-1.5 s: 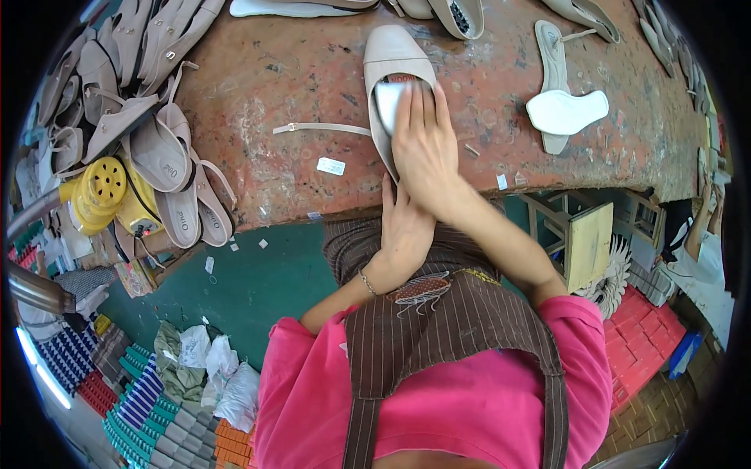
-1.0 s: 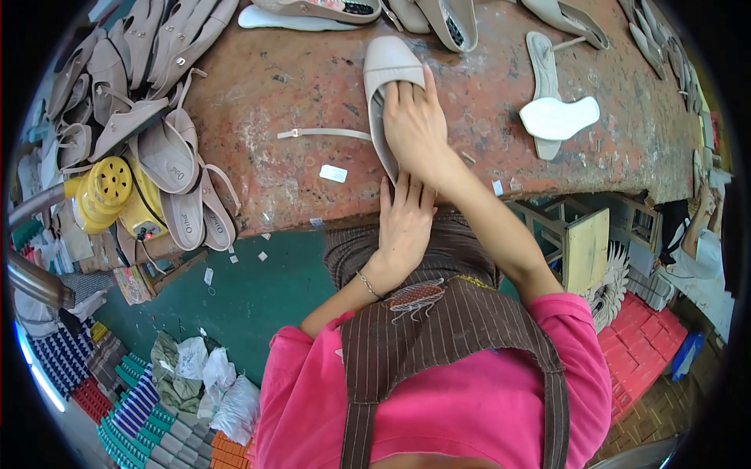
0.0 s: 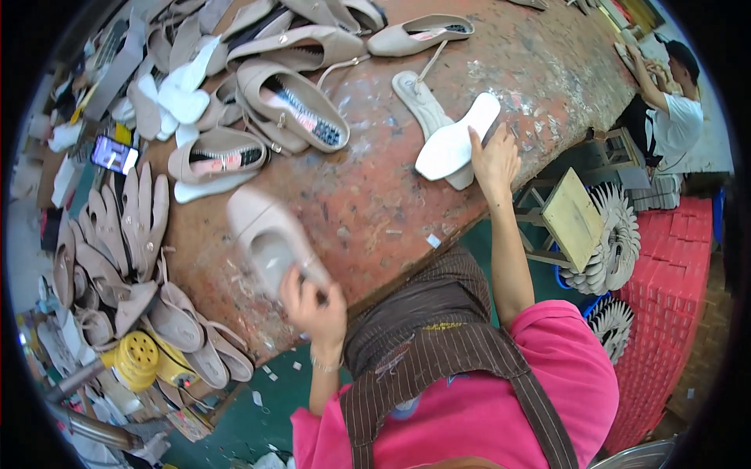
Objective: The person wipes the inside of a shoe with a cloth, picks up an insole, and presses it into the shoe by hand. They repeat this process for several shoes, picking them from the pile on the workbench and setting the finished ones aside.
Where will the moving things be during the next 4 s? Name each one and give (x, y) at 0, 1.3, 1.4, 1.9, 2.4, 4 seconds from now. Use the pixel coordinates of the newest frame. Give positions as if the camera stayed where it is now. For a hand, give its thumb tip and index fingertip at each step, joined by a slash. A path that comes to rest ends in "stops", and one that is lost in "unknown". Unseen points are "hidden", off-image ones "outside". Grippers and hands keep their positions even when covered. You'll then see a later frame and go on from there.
beige slingback shoe: (277, 249) (200, 291) stops
beige slingback shoe: (420, 34) (324, 270) (323, 259) (330, 260) (335, 266) (328, 214)
beige insole with white underside: (275, 260) (206, 298) stops
beige insole with white underside: (458, 137) (445, 158) (432, 163) (335, 257) (342, 258) (330, 220)
left hand: (323, 282)/(317, 285) (353, 266)/(330, 244) (360, 257)/(342, 227) (306, 304)/(276, 297) (287, 294)/(286, 294) (393, 284)/(375, 262)
right hand: (475, 137)/(500, 124) (470, 133)/(429, 140) (450, 157)/(422, 155) (326, 287)/(311, 285) (328, 294)/(309, 289) (325, 226)/(316, 191)

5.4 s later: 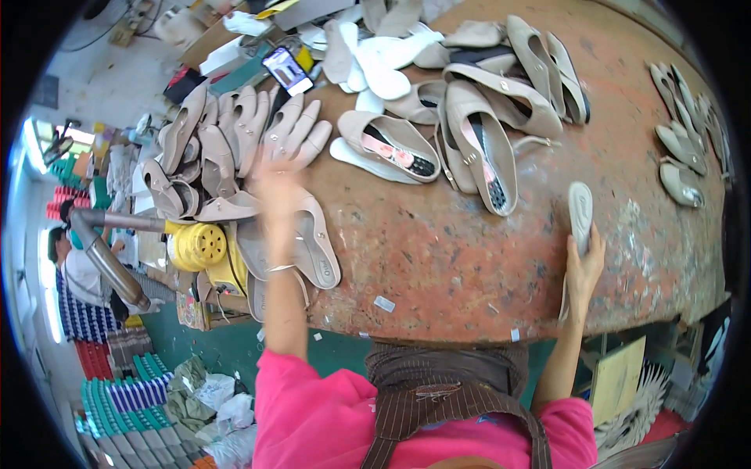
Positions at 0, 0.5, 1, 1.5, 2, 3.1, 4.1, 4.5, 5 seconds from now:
beige slingback shoe: (388, 145) (415, 245) (435, 314) (432, 314) (447, 291) (462, 271) (317, 204) hidden hidden
beige slingback shoe: (481, 147) (481, 147) (481, 147) (481, 147) (481, 147) (481, 147) (481, 147) (481, 147) (477, 182)
beige insole with white underside: (577, 240) (583, 293) (445, 320) (440, 316) (450, 290) (455, 286) hidden hidden hidden
beige insole with white underside: (370, 163) (370, 163) (370, 163) (370, 163) (370, 163) (370, 163) (370, 163) (393, 168) (552, 324)
left hand: (302, 168)/(288, 165) (370, 253)/(384, 208) (391, 313)/(379, 288) (384, 292)/(384, 288) (390, 303)/(389, 308) (456, 357)/(461, 337) (303, 270)/(290, 254) (274, 140)/(256, 133) (451, 200)/(454, 165)
right hand: (576, 240)/(594, 223) (616, 269)/(584, 250) (422, 323)/(416, 306) (407, 320)/(399, 302) (453, 292)/(456, 272) (457, 288)/(467, 258) (470, 183)/(462, 166) (394, 177)/(394, 153) (567, 312)/(561, 280)

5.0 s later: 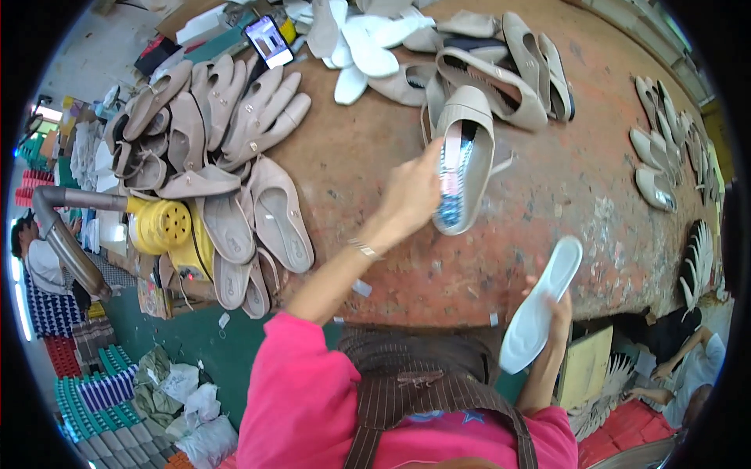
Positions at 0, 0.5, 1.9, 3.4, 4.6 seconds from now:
beige slingback shoe: (462, 161) (424, 281) (451, 269) (455, 253) (147, 131)
beige slingback shoe: (493, 87) (493, 87) (493, 87) (493, 87) (469, 138)
beige insole with white underside: (541, 305) (450, 294) (453, 266) (453, 263) (154, 133)
left hand: (434, 177)/(439, 142) (355, 281)/(340, 261) (427, 321)/(416, 324) (455, 333)/(453, 300) (341, 48)/(292, 40)
right hand: (549, 294)/(541, 262) (423, 302)/(413, 284) (466, 228)/(476, 215) (441, 251)/(447, 242) (498, 194)/(484, 165)

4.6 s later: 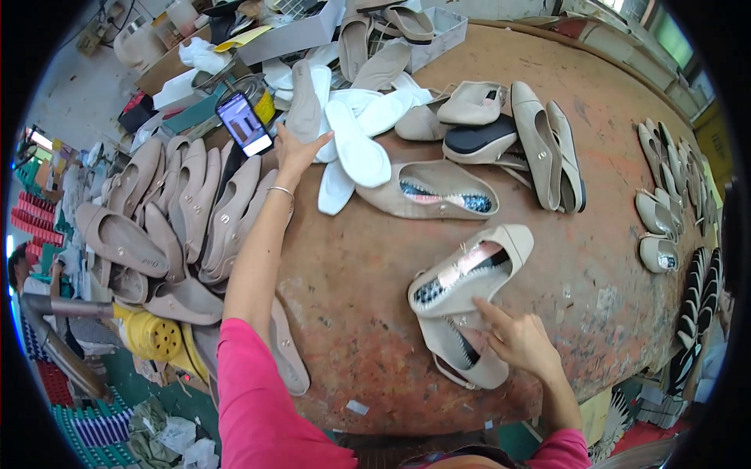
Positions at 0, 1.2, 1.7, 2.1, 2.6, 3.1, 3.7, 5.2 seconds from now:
beige slingback shoe: (460, 346) (460, 346) (460, 346) (464, 337) (433, 382) (402, 400) (410, 399) (450, 365)
beige insole with white underside: (357, 143) (344, 151) (554, 348) (552, 332) (542, 322) (545, 396) (413, 407) (441, 402)
beige insole with white underside: (390, 111) (377, 113) (616, 355) (600, 375) (527, 408) stops
bunch of beige and white insoles: (307, 103) (285, 92) (599, 194) (563, 264) stops
bunch of beige and white insoles: (383, 68) (393, 59) (655, 269) (625, 304) (615, 308) stops
crossed pair of beige and white insoles: (336, 188) (328, 210) (328, 230) stops
left hand: (329, 136)/(274, 122) (322, 146)/(279, 116) (549, 314)/(548, 228) (497, 360)/(501, 327) (454, 418)/(461, 400) (347, 402)/(330, 383) (362, 397)/(348, 380) (437, 444)/(440, 423)
right hand: (499, 323)/(487, 294) (390, 75)/(406, 82) (652, 273)/(643, 264) (623, 311)/(643, 313) (540, 296)/(558, 301) (564, 364)/(564, 335) (395, 409)/(387, 400) (439, 422)/(438, 408)

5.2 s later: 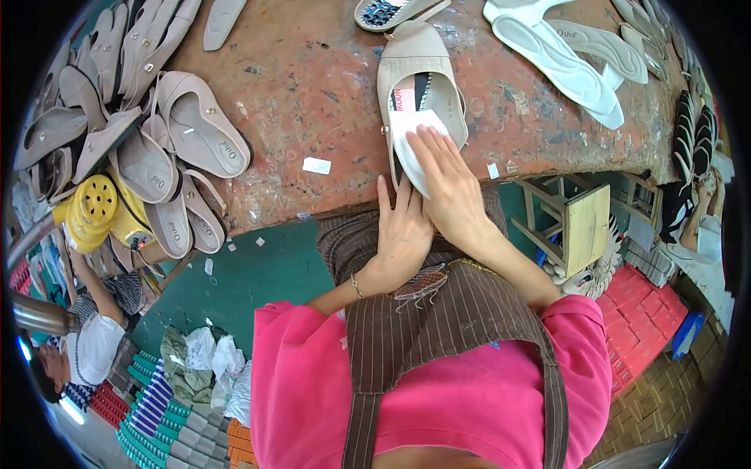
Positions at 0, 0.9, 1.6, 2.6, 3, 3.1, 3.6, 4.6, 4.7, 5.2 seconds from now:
beige slingback shoe: (420, 106) (416, 104) (398, 97) hidden hidden hidden hidden hidden hidden hidden
beige slingback shoe: (397, 9) (397, 9) (397, 9) (416, 9) (381, 54) (381, 54) (381, 54) (354, 148) stops
beige insole with white underside: (422, 150) (416, 116) (398, 104) hidden hidden hidden hidden hidden hidden hidden
beige insole with white underside: (559, 70) (559, 70) (569, 68) (555, 72) (570, 63) (575, 58) (633, 168) (331, 150) (315, 151) (303, 154)
beige insole with white underside: hidden hidden hidden (503, 109) (437, 101) (427, 116) (501, 85) stops
left hand: (433, 219)/(428, 183) (429, 208)/(425, 177) (415, 167)/(397, 164) (387, 49)/(398, 37) (454, 122)/(421, 64) (451, 115)/(436, 78) (486, 82)/(471, 42) (299, 180)/(275, 165) (296, 174)/(278, 164) (283, 161)/(284, 162)
right hand: (427, 172)/(419, 147) (398, 116)/(395, 79) (545, 70)/(550, 45) (543, 63)/(532, 62) (506, 51)/(476, 50) (521, 55)/(490, 52) (646, 147)/(643, 121) (328, 175)/(314, 161) (321, 174)/(308, 160) (323, 184)/(298, 175)

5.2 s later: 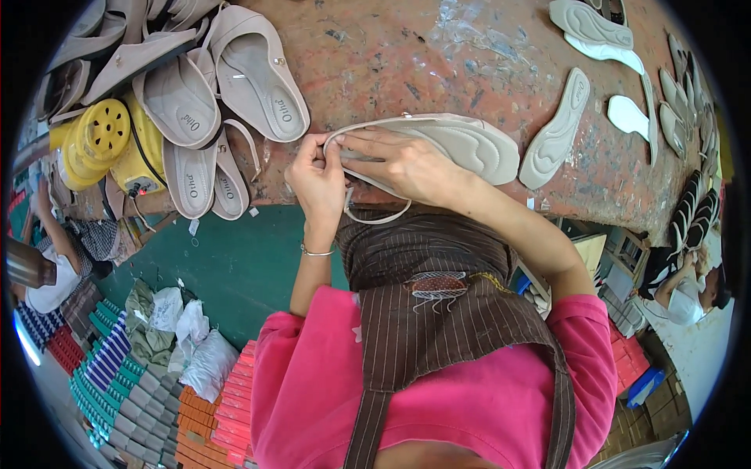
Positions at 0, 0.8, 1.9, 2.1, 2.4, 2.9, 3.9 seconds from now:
beige slingback shoe: (417, 152) (466, 113) (463, 110) (461, 111) (350, 3) hidden hidden
beige slingback shoe: outside outside outside outside outside outside (437, 150)
beige insole with white underside: (425, 150) (455, 164) (462, 119) (456, 123) hidden hidden hidden
beige insole with white underside: (555, 128) (555, 128) (555, 128) (555, 128) (550, 127) (537, 131) (457, 158)
left hand: (334, 139)/(334, 139) (459, 227)/(461, 195) (452, 220)/(454, 186) (463, 205)/(459, 165) (315, 85)/(289, 68) outside (347, 165)/(325, 145)
right hand: (376, 175)/(352, 158) (465, 188)/(462, 162) (444, 107)/(452, 85) (442, 121)/(439, 104) (557, 121)/(581, 113) (552, 120)/(569, 105) (431, 177)/(417, 159)

